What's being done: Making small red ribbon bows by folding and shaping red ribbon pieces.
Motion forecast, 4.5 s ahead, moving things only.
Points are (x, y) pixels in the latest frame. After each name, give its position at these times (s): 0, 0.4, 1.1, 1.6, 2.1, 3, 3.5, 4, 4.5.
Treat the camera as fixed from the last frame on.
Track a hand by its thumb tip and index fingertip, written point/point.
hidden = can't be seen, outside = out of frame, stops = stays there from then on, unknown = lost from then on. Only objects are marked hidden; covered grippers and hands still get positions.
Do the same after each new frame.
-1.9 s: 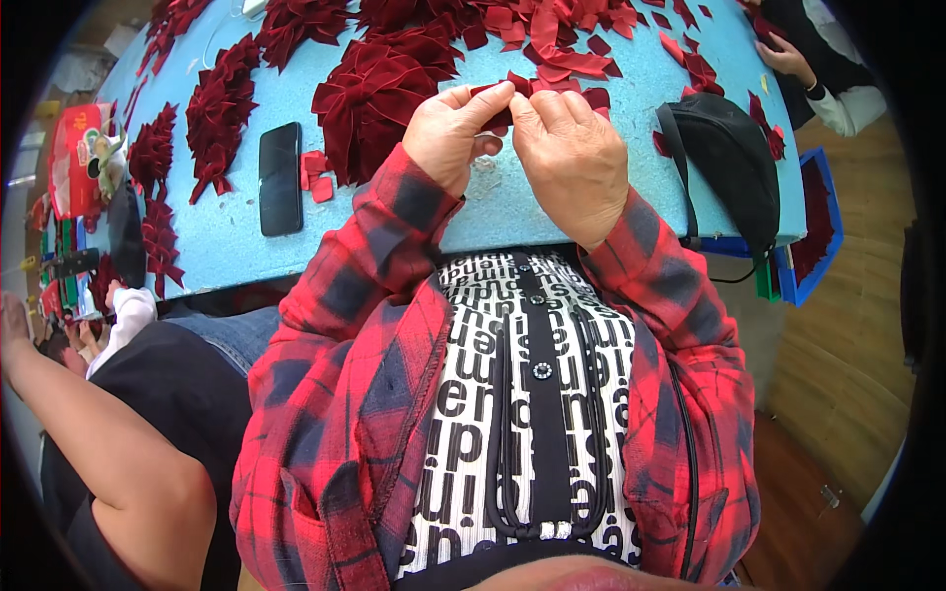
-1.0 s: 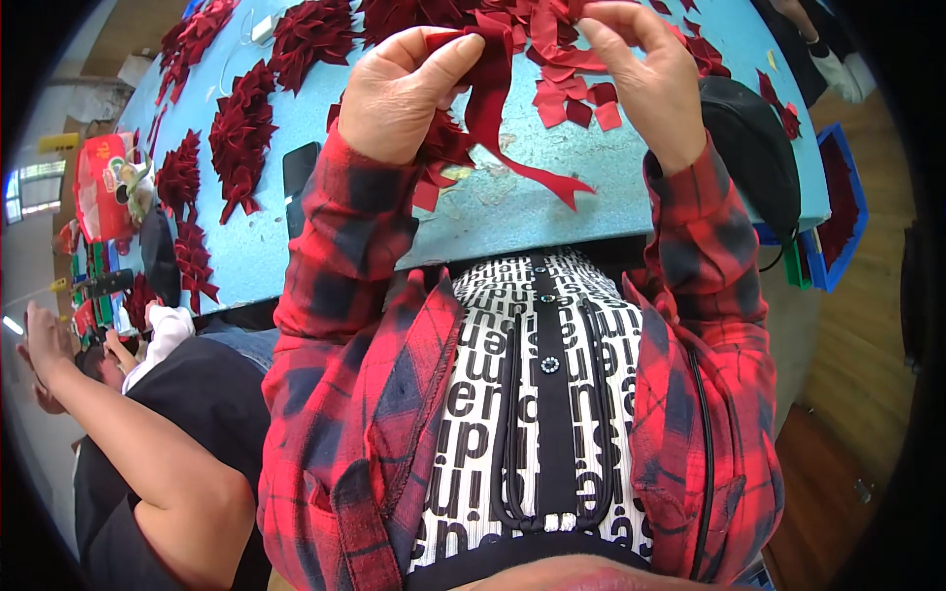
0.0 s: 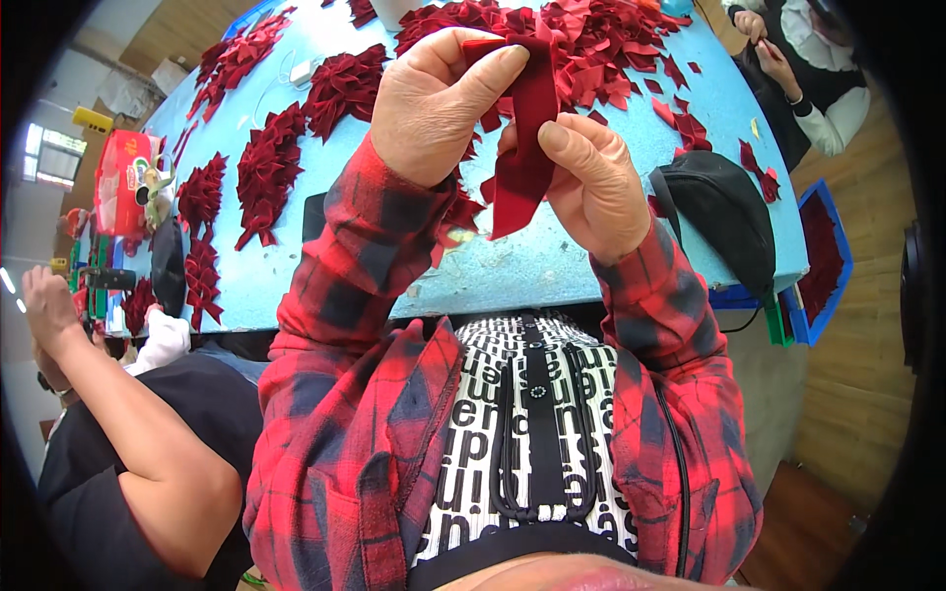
dark red velvet ribbon: (532, 109) (534, 110) (533, 116) (539, 130) (543, 178) (540, 239) (542, 265) (544, 275) (544, 280)
left hand: (516, 55)/(517, 48) (511, 59)/(509, 52) (512, 71)/(513, 66) (506, 99)/(523, 98) (513, 161)/(534, 160) (525, 241)/(536, 234) (528, 271)/(532, 265) (527, 285)/(531, 280) (533, 287)/(539, 278)
right hand: (551, 135)/(526, 119) (547, 132)/(527, 123) (536, 143)/(527, 140) (534, 157)/(534, 153) (535, 190)/(525, 172) (551, 229)/(537, 211) (561, 247)/(548, 241) (569, 257)/(553, 254) (550, 266)/(550, 261)

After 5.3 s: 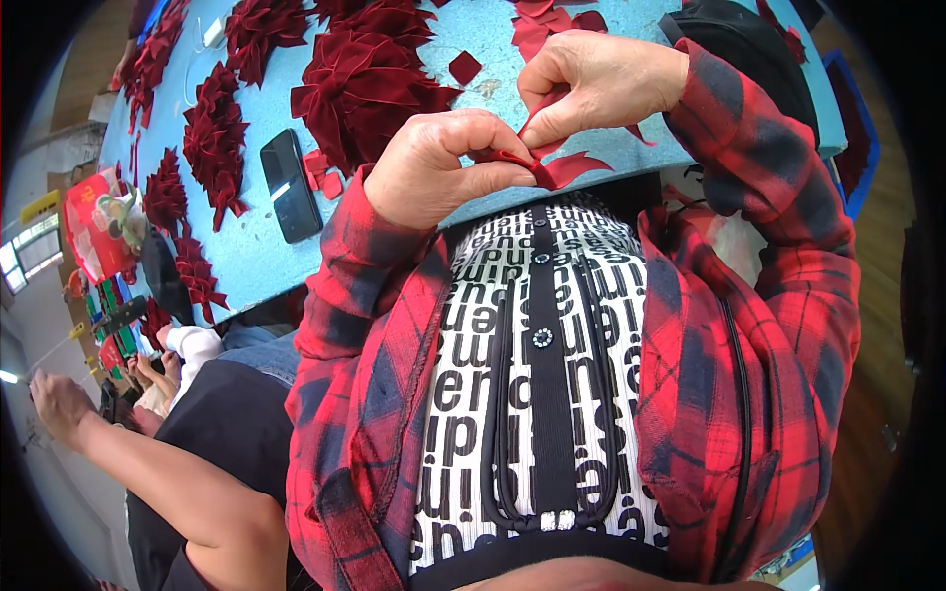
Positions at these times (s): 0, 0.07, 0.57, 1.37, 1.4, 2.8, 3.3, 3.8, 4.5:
dark red velvet ribbon: (541, 163) (541, 163) (551, 151) (551, 127) (551, 127) (485, 69) (489, 74) (490, 85) (496, 82)
left hand: (526, 182)/(528, 161) (527, 181)/(529, 160) (532, 174)/(531, 155) (543, 152)/(533, 134) (543, 151)/(534, 133) (460, 49)/(474, 19) (462, 60)/(476, 29) stops
right hand: (529, 143)/(558, 130) (530, 143)/(565, 130) (553, 136)/(582, 112) (586, 105)/(599, 89) (585, 104)/(599, 88) (532, 51)/outside (531, 66)/(472, 15) (533, 65)/(479, 27) (523, 67)/(471, 26)

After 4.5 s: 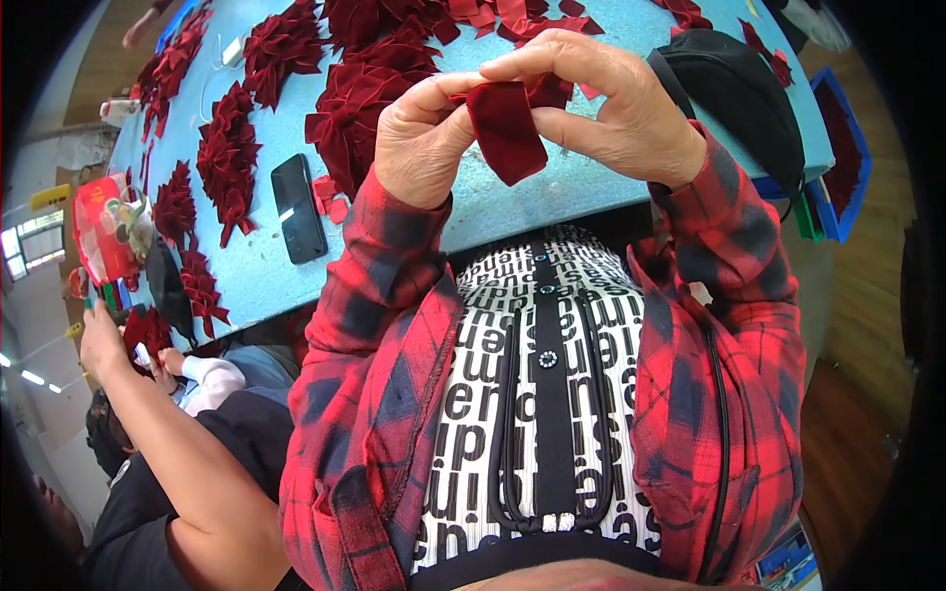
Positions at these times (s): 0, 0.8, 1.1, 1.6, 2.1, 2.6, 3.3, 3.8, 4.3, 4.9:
dark red velvet ribbon: (507, 124) (520, 128) (525, 125) (527, 140) (530, 147) (535, 138) (538, 127) (538, 89) (537, 86) (510, 71)
left hand: (479, 106)/(488, 76) (496, 114)/(504, 85) (504, 117)/(515, 91) (515, 131)/(518, 103) (516, 135)/(522, 113) (512, 122)/(523, 101) (509, 110)/(525, 87) (527, 122)/(526, 102) (522, 132)/(528, 143) (455, 84)/(452, 62)
right hand: (532, 110)/(487, 73) (527, 105)/(498, 73) (536, 114)/(507, 77) (541, 122)/(508, 91) (535, 135)/(506, 96) (530, 127)/(507, 83) (531, 112)/(514, 99) (537, 70)/(527, 65) (548, 60)/(534, 57) (533, 79)/(522, 77)

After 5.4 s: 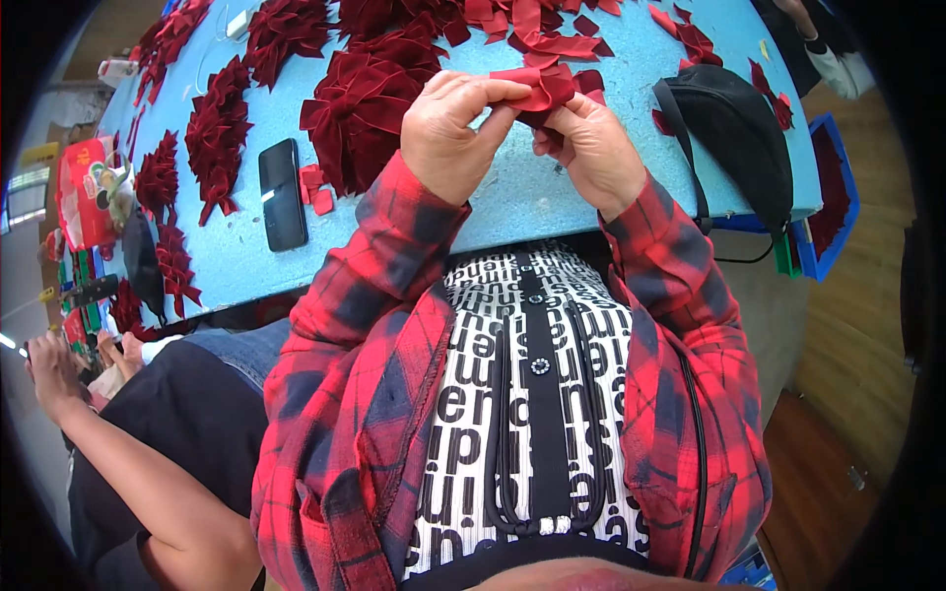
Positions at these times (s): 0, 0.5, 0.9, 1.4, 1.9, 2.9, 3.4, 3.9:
dark red velvet ribbon: (538, 92) (531, 98) (526, 105) (522, 113) (523, 117) (519, 124) (522, 122) (509, 118)
left hand: (511, 107)/(522, 92) (503, 113)/(508, 95) (504, 127)/(510, 111) (514, 136)/(506, 124) (509, 142)/(509, 133) (508, 130)/(499, 130) (522, 156)/(512, 134) (507, 148)/(501, 138)
right hand: (538, 106)/(525, 102) (530, 114)/(523, 109) (528, 118)/(523, 117) (528, 123)/(520, 115) (529, 125)/(517, 123) (524, 135)/(516, 129) (531, 135)/(523, 132) (524, 132)/(512, 132)

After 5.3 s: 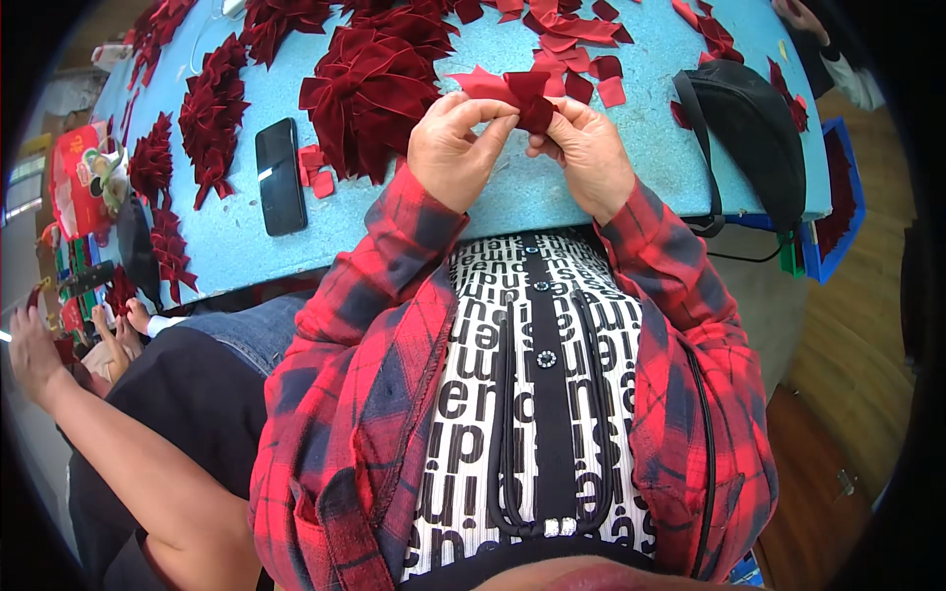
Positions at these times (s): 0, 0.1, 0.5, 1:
left hand: (510, 125)/(508, 114) (508, 122)/(507, 116) (525, 153)/(533, 122) (483, 123)/(491, 119)

